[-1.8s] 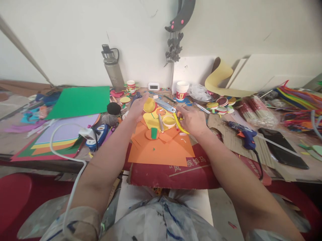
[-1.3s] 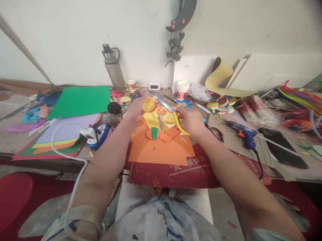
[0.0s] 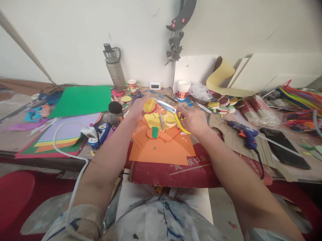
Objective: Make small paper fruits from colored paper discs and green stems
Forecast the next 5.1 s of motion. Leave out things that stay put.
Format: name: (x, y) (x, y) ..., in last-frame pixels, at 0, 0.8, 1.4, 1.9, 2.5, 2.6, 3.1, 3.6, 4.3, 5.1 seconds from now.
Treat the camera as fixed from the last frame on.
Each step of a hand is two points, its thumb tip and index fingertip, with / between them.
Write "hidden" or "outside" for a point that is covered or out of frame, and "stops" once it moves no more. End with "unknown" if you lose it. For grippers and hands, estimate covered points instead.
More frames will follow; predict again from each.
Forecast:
yellow-handled scissors: (174, 111) (175, 111) (189, 115) hidden hidden hidden hidden (201, 123) stops
yellow paper disc with red rim: (149, 105) (150, 104) (164, 106) (171, 112) (176, 112) (177, 109) (175, 111) (174, 110) (171, 108) (171, 105)
yellow paper disc with red rim: (170, 120) (170, 120) (170, 120) (170, 120) (169, 120) (169, 120) (168, 113) (169, 110) (171, 109) (173, 106)
left hand: (151, 89)/(153, 99) (148, 88)/(152, 99) (167, 106)/(167, 105) (175, 123)/(172, 107) (174, 128)/(175, 105) (171, 127)/(171, 108) (170, 121)/(170, 110) (174, 120)/(174, 104) (172, 110)/(170, 102) (171, 109)/(169, 102)
right hand: (181, 117)/(177, 112) (182, 116)/(178, 113) (188, 112)/(189, 110) (171, 116)/(169, 109) (172, 116)/(171, 108) (174, 114)/(172, 107) (172, 116)/(171, 106) (173, 118)/(170, 103) (170, 116)/(170, 97) (171, 110)/(174, 111)

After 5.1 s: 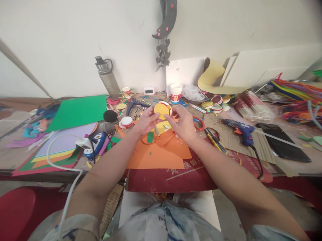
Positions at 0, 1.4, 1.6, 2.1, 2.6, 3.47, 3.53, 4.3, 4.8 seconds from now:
yellow paper disc with red rim: (163, 110) (141, 100) (137, 101) (152, 105) (163, 114) (167, 117) (168, 117) (167, 121) hidden
yellow paper disc with red rim: (165, 111) (142, 104) (137, 104) (153, 109) (157, 114) (165, 122) (165, 122) hidden hidden
left hand: (162, 114)/(161, 107) (142, 100)/(138, 101) (137, 100)/(133, 102) (152, 105)/(149, 103) (163, 117)/(162, 109) (163, 105)/(161, 112) (162, 105)/(159, 112) (151, 110)/(147, 112) (149, 108)/(151, 110)
right hand: (163, 114)/(167, 115) (166, 123)/(170, 128) (188, 147)/(183, 148) (161, 119)/(165, 118) (158, 122)/(165, 104) (163, 125)/(165, 112) (163, 125)/(166, 112) (163, 126)/(168, 114) (155, 137)/(149, 130)

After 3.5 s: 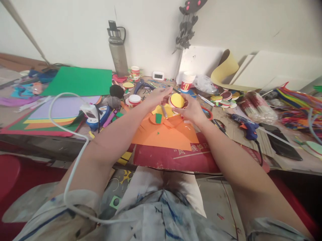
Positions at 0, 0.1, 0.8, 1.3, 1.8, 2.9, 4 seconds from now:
yellow paper disc with red rim: (177, 101) (177, 101) (175, 107) hidden hidden (175, 107) (175, 107)
small green paper piece: (158, 118) (158, 118) (158, 118) (158, 118) (167, 112) (178, 97) (178, 96)
small green paper piece: hidden hidden hidden hidden hidden (182, 100) (175, 118)
left hand: (177, 86)/(172, 94) (176, 86)/(170, 94) (161, 92)/(157, 93) (159, 89)/(161, 91) unknown
right hand: (171, 109)/(175, 96) (171, 109)/(175, 97) (170, 111)/(177, 100) (161, 119)/(155, 112) (163, 111)/(169, 114) (182, 92)/(184, 94) (177, 90)/(180, 92)

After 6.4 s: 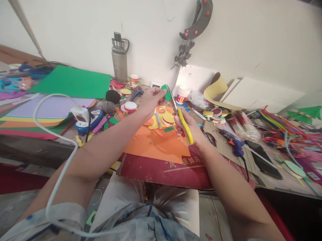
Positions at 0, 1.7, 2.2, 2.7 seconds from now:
right hand: (171, 116)/(170, 114) (171, 115)/(177, 122) (174, 112)/(175, 113) (173, 112)/(175, 112)

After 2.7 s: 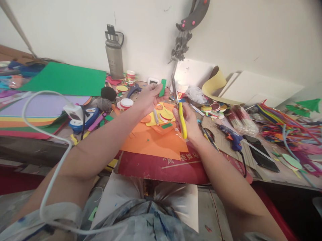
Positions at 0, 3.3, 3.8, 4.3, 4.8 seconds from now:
small green paper piece: (163, 88) (169, 90) (167, 89) (164, 88) (161, 89)
left hand: (167, 79)/(161, 87) (169, 93)/(165, 90) (165, 90)/(161, 86) (163, 87)/(156, 82) (162, 85)/(155, 81)

